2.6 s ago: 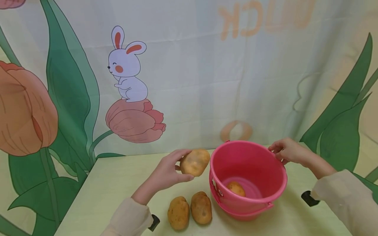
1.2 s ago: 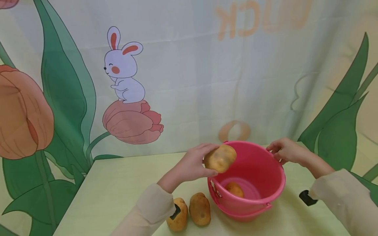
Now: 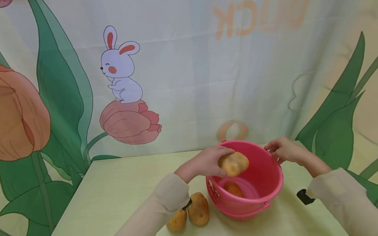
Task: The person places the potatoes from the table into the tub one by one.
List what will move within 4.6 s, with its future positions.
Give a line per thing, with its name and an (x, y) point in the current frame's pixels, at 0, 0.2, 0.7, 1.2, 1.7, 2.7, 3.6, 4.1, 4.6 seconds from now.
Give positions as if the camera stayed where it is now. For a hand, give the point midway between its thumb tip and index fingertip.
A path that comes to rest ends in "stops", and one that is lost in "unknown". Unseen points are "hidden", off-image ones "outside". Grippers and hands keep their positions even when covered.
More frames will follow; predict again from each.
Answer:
yellow-brown potato: (234, 164) (236, 164) (238, 164) (241, 167) (242, 168) (238, 173) (251, 184) stops
left hand: (228, 160) (230, 159) (232, 160) (236, 163) (237, 163) (234, 163) (231, 161) (229, 161) (225, 159)

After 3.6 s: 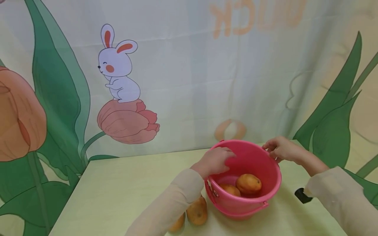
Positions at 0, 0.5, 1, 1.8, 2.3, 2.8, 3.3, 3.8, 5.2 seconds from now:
left hand: (229, 160) (227, 160) (224, 158) (215, 154) (207, 151) (199, 153) (192, 156) (184, 164) (177, 185)

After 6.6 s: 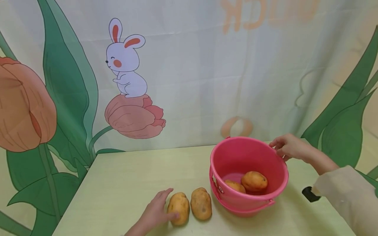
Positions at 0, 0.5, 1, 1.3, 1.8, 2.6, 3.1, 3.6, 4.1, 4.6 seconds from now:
golden yellow potato: (178, 209) (178, 209) (179, 208) (180, 208) (179, 207) (177, 204) (177, 198) (179, 194) (181, 187) (185, 183)
left hand: (178, 195) (179, 198) (180, 200) (180, 200) (179, 200) (177, 198) (177, 193) (178, 188) (180, 182) (182, 179)

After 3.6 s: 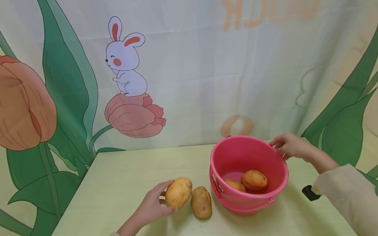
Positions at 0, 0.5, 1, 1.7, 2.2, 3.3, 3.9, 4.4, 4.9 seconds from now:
golden yellow potato: (178, 193) (181, 187) (184, 182) (194, 171) (201, 166) (216, 155) (222, 151) (228, 153) (231, 157)
left hand: (177, 188) (179, 181) (182, 178) (192, 169) (197, 163) (212, 152) (218, 148) (222, 150) (225, 154)

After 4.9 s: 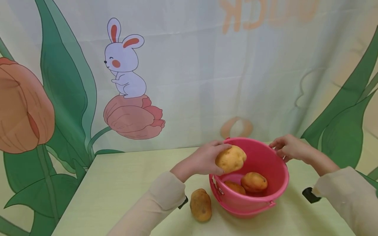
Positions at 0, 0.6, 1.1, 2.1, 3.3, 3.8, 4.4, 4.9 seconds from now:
golden yellow potato: (230, 159) (232, 161) (233, 164) (232, 173) stops
left hand: (225, 156) (227, 159) (228, 161) (228, 165) (229, 161) (225, 156) (218, 156) (210, 156)

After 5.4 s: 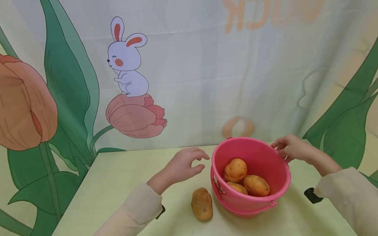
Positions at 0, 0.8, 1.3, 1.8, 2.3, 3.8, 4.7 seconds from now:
left hand: (205, 159) (201, 172) (200, 177) (200, 181) (202, 185) (199, 194) (196, 197)

